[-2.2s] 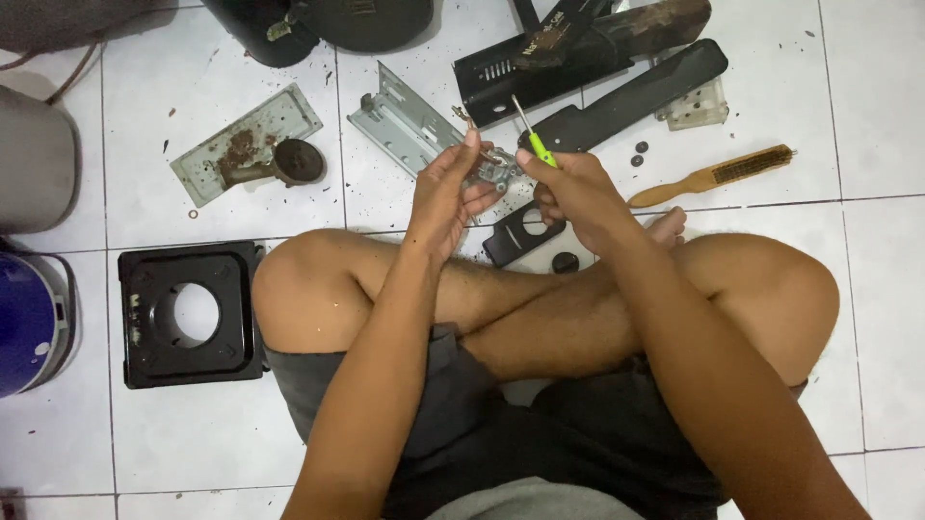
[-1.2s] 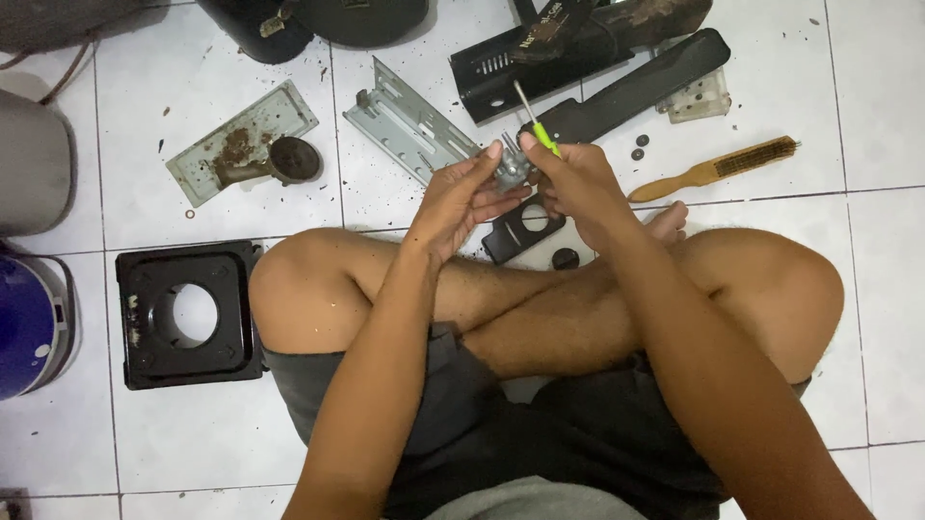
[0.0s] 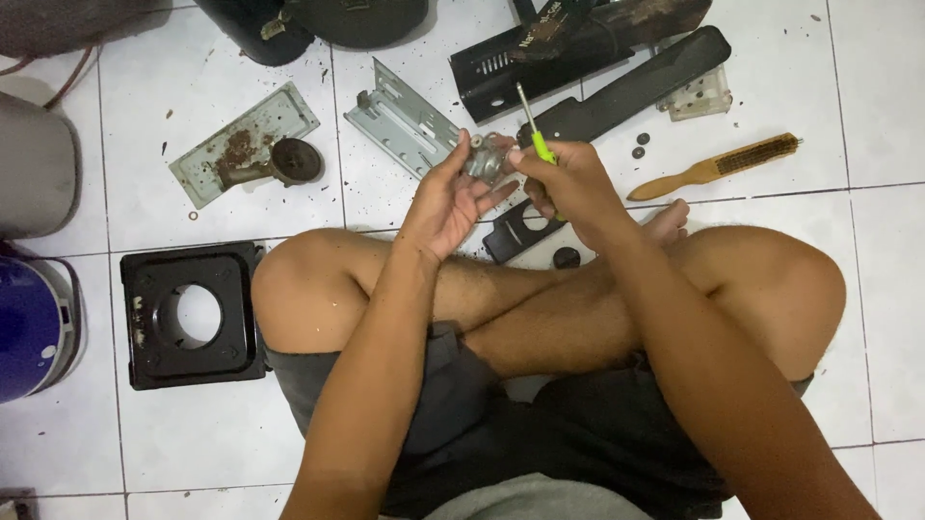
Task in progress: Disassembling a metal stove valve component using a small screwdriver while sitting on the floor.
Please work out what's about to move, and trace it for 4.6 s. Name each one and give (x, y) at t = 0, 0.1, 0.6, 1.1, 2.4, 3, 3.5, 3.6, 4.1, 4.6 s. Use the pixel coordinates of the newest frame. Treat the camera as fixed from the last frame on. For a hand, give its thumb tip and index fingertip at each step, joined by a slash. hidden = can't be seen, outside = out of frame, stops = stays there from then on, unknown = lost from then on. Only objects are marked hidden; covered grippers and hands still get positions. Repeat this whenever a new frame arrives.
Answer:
metal stove valve with copper tube: (487, 160) (486, 159) (475, 175) (490, 185) (495, 175) (494, 175) stops
left hand: (463, 132)/(498, 140) (465, 129)/(502, 130) (466, 154)/(494, 126) (484, 168)/(514, 139) (505, 162)/(507, 136) (507, 154)/(509, 134) (496, 155)/(500, 140) (497, 153)/(501, 140) (486, 143)/(499, 136) (484, 142)/(498, 136)

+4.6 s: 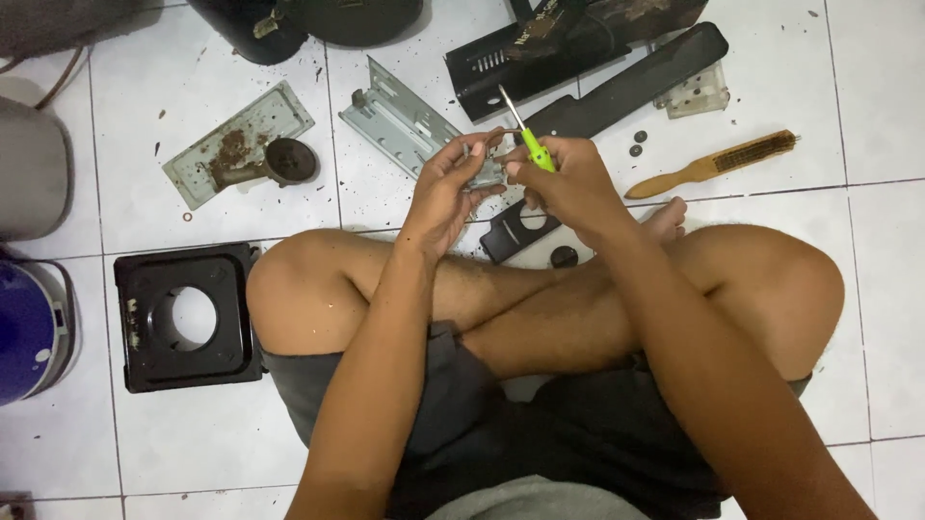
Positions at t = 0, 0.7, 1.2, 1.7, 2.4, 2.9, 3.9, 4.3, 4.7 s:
metal stove valve with copper tube: (487, 169) (487, 168) (486, 167) (484, 167) (481, 164) (499, 179) (469, 155) (464, 151) (488, 156)
small green-handled screwdriver: (533, 144) (529, 147) (529, 147) (531, 143) (548, 129) (614, 150) (517, 163) (514, 167) (524, 152)
left hand: (482, 139)/(496, 133) (482, 140)/(496, 135) (479, 139)/(494, 136) (478, 138)/(495, 135) (473, 136)/(488, 135) (521, 167)/(518, 155) (441, 128)/(465, 138) (441, 126)/(456, 131) (480, 144)/(472, 131)
right hand: (510, 166)/(514, 168) (515, 162)/(514, 175) (514, 163)/(515, 172) (510, 165)/(515, 169) (526, 148)/(531, 159) (622, 172)/(655, 146) (515, 179)/(512, 187) (509, 179)/(509, 189) (507, 158)/(508, 168)

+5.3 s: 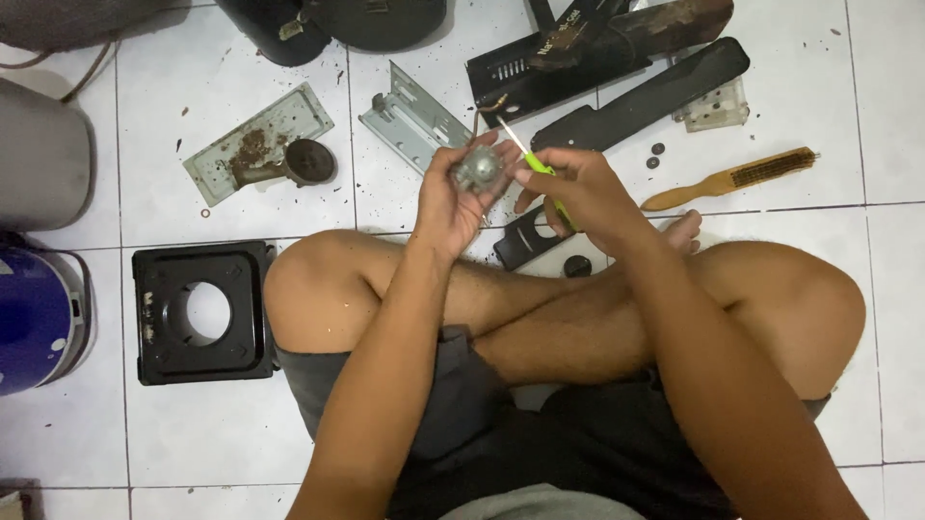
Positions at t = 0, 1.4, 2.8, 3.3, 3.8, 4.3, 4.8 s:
metal stove valve with copper tube: (478, 169) (517, 160) (463, 156) stops
small green-handled screwdriver: (536, 165) (551, 155) (533, 164) (517, 184) (513, 191) (522, 196) (523, 194)
left hand: (465, 147)/(490, 133) (488, 138)/(507, 138) (458, 127)/(466, 125) (447, 121)/(456, 136) (448, 121)/(457, 135) (454, 124)/(461, 129) (443, 124)/(466, 124)
right hand: (522, 174)/(517, 171) (534, 152)/(537, 155) (520, 177)/(521, 145) (510, 194)/(499, 164) (504, 202)/(493, 174) (514, 191)/(505, 184) (516, 184)/(506, 174)

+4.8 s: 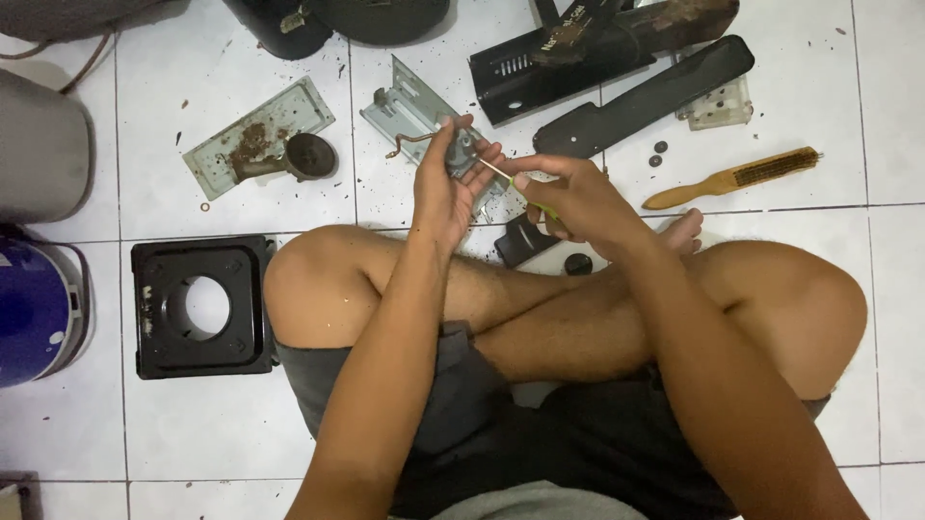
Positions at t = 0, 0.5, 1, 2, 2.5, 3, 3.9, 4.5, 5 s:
left hand: (445, 119)/(468, 120) (470, 127)/(472, 118) (480, 129)/(478, 124) stops
right hand: (518, 180)/(509, 170) (518, 182)/(509, 167) (521, 188)/(509, 172) (527, 172)/(541, 215) (521, 191)/(534, 183) (517, 188)/(546, 197) (532, 169)/(546, 211) (535, 177)/(548, 209) (533, 171)/(552, 215)

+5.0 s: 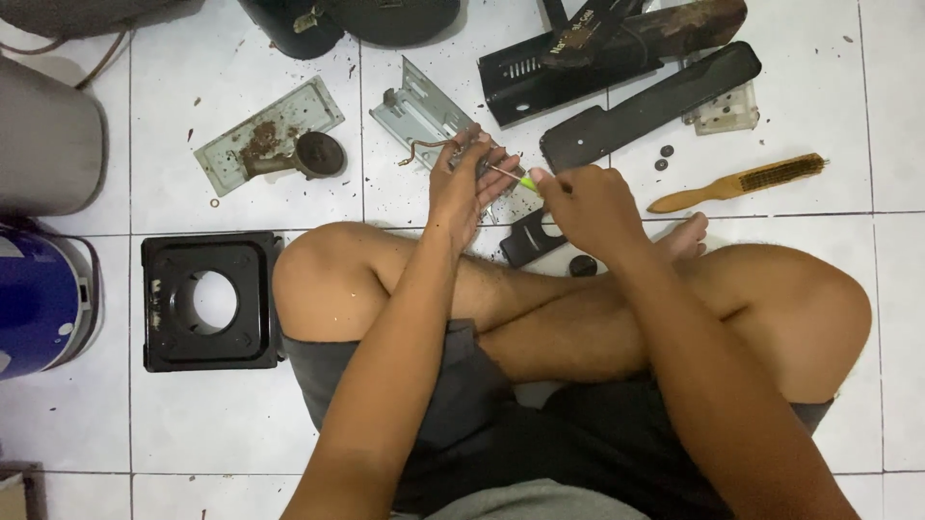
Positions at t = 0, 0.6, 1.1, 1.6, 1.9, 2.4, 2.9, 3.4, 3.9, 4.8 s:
metal stove valve with copper tube: (471, 159) (471, 159) (472, 158) (471, 159) (471, 159) (469, 159) (469, 160) (476, 161) (480, 162) (514, 163)
small green-handled screwdriver: (533, 185) (533, 186) (533, 187) (535, 187) (537, 183) (537, 182) (544, 174) (579, 165) (660, 152) (567, 176)
left hand: (485, 135)/(466, 135) (488, 133)/(473, 135) (487, 134)/(473, 134) (485, 134)/(472, 135) (484, 134)/(471, 134) (480, 130)/(474, 135) (479, 127)/(474, 134) (481, 133)/(480, 139) (486, 131)/(485, 142) (505, 137)/(523, 153)
right hand: (540, 174)/(559, 218) (536, 180)/(555, 206) (545, 184)/(548, 215) (549, 178)/(561, 218) (529, 198)/(555, 181) (532, 194)/(553, 188) (542, 183)/(542, 178) (576, 168)/(573, 162) (645, 156)/(638, 153) (538, 173)/(532, 171)

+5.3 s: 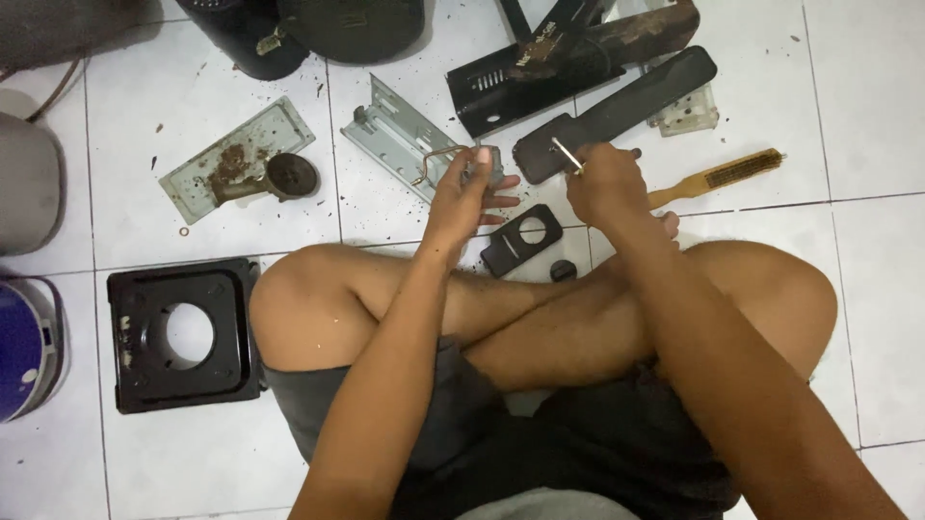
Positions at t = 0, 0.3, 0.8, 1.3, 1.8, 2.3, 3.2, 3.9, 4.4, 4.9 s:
metal stove valve with copper tube: (483, 168) (486, 172) (487, 170) (508, 174) (511, 176) (503, 173) (499, 170) (474, 185) (464, 190) (456, 194)
small green-handled screwdriver: (582, 170) (578, 152) (609, 134) (754, 126) (761, 113) (581, 178) (571, 191) (554, 205) (532, 214) (533, 225)
left hand: (484, 150)/(480, 153) (493, 149)/(481, 154) (496, 150)/(498, 153) (521, 163)/(517, 155) (522, 160)/(520, 151) (487, 167)/(499, 153) (486, 153)/(490, 162) (472, 156)/(478, 173) (462, 165)/(468, 177) (449, 164)/(462, 177)
right hand: (581, 176)/(579, 173) (572, 158)/(564, 146) (597, 150)/(596, 158) (728, 132)/(725, 129) (741, 117)/(737, 115) (561, 184)/(549, 178) (521, 165)/(520, 179) (525, 175)/(518, 177) (517, 196)/(503, 193) (528, 238)/(503, 202)

